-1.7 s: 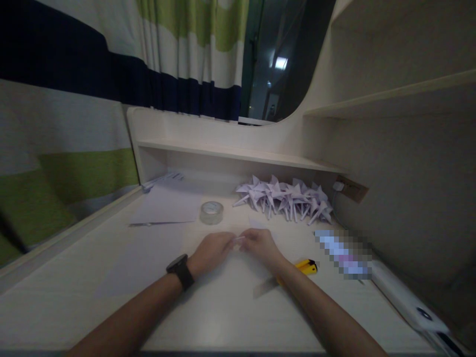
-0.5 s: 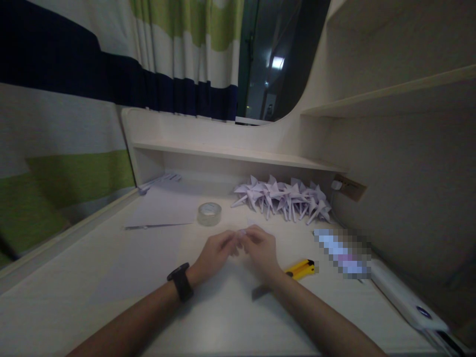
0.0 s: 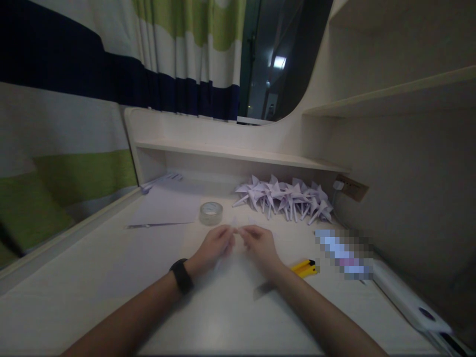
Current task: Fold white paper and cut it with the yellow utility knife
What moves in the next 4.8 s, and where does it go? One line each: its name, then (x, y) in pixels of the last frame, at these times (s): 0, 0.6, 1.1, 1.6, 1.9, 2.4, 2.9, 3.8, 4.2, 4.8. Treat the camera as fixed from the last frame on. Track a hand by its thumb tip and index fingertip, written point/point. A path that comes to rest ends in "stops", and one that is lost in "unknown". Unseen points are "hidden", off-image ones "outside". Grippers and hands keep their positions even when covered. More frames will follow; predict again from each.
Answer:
rolled white paper strip: (234, 232) (219, 236) (220, 236) (226, 228) (227, 227) (236, 241) (235, 249) (237, 245) stops
left hand: (236, 229)/(236, 237) (224, 219)/(221, 227) (224, 216)/(226, 221) (229, 221)/(231, 224) (229, 226)/(226, 223) (231, 242)/(232, 242) (229, 250)/(227, 257) (230, 242)/(233, 246) (229, 244)/(231, 242) (229, 245)/(230, 243)
right hand: (241, 230)/(239, 231) (218, 260)/(224, 273) (222, 244)/(219, 264) (234, 239)/(236, 243) (240, 236)/(237, 238) (242, 240)/(242, 245) (243, 246)/(242, 248) (249, 243)/(243, 240) (248, 245)/(244, 240) (244, 246)/(243, 244)

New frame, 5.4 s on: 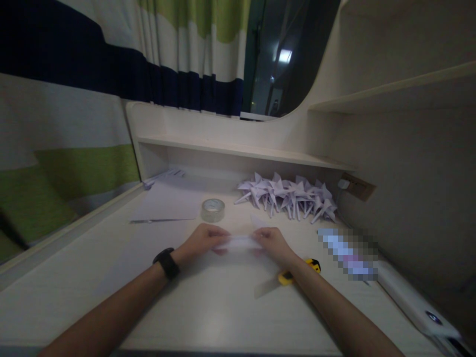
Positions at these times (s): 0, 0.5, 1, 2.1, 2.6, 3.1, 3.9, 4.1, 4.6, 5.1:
left hand: (233, 239)/(232, 241) (233, 242)/(233, 242) (232, 240)/(233, 241) (230, 241)/(230, 236) (230, 237)/(230, 237) (231, 240)/(232, 238) (229, 239)/(230, 236) (230, 240)/(232, 236) (229, 230)/(231, 232) (232, 233)/(233, 235)

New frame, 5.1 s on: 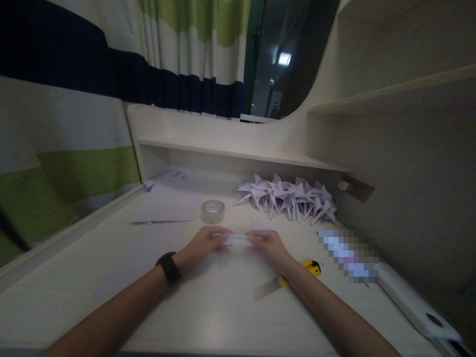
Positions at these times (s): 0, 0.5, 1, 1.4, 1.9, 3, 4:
rolled white paper strip: (237, 239) (237, 240) (237, 240) (237, 240) (237, 241) (235, 248) (189, 214)
left hand: (232, 235)/(233, 237) (232, 236)/(234, 239) (232, 239)/(233, 239) (233, 237)/(233, 240) (233, 242)/(234, 241) (233, 253)/(237, 247) (198, 211)/(199, 218)
right hand: (247, 237)/(244, 236) (246, 239)/(245, 237) (245, 240)/(244, 240) (245, 239)/(244, 239) (244, 240)/(243, 239) (241, 251)/(234, 252) (277, 239)/(270, 239)

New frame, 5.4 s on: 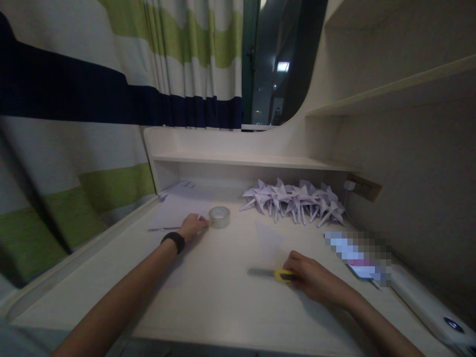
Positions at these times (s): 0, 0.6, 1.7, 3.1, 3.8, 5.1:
rolled white paper strip: (199, 218) (198, 219) hidden (199, 221) (197, 221) (198, 203)
yellow utility knife: (285, 276) (226, 235) (217, 212) (223, 225) (221, 235) (221, 250)
right hand: (299, 282)/(289, 281) (227, 244)/(228, 241) (211, 223)/(214, 216) (221, 234)/(223, 229) (223, 251)/(224, 250) (220, 261)/(222, 256)

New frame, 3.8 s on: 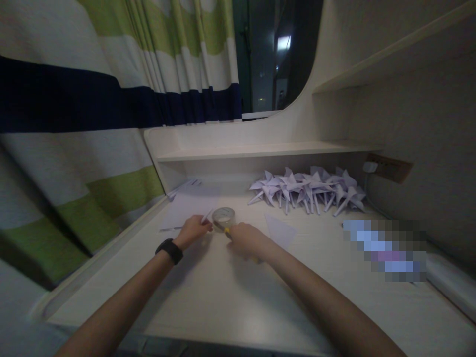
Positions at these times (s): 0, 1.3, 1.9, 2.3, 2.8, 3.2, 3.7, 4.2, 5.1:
rolled white paper strip: (205, 218) (203, 200) (230, 221) (226, 220) (232, 225) (245, 224) (242, 232) stops
yellow utility knife: (228, 232) (229, 247) (241, 247) (291, 253) (315, 235) (323, 248) stops
left hand: (210, 226)/(210, 230) (203, 209)/(203, 211) (242, 227)/(242, 232) (238, 226)/(239, 232) (243, 232)/(244, 236) (253, 233)/(254, 237) (251, 239)/(251, 243) (252, 239)/(251, 244) (245, 228)/(253, 234)
right hand: (233, 247)/(233, 246) (230, 257)/(233, 252) (248, 255)/(249, 254) (309, 267)/(300, 261) (325, 239)/(322, 237) (277, 232)/(277, 234) (259, 240)/(254, 244) (256, 241)/(254, 240) (264, 228)/(263, 225)

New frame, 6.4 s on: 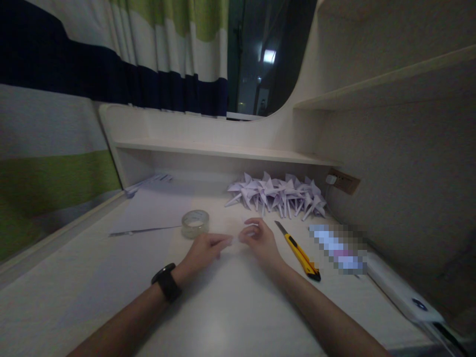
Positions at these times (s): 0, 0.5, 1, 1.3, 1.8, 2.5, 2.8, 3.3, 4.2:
right hand: (240, 236)/(246, 224) (237, 240)/(236, 243) (237, 243)/(236, 246) (237, 246)/(234, 247) (238, 244)/(234, 247) (239, 245)/(233, 239) (240, 244)/(232, 237) (239, 242)/(237, 229) (236, 241)/(235, 241)

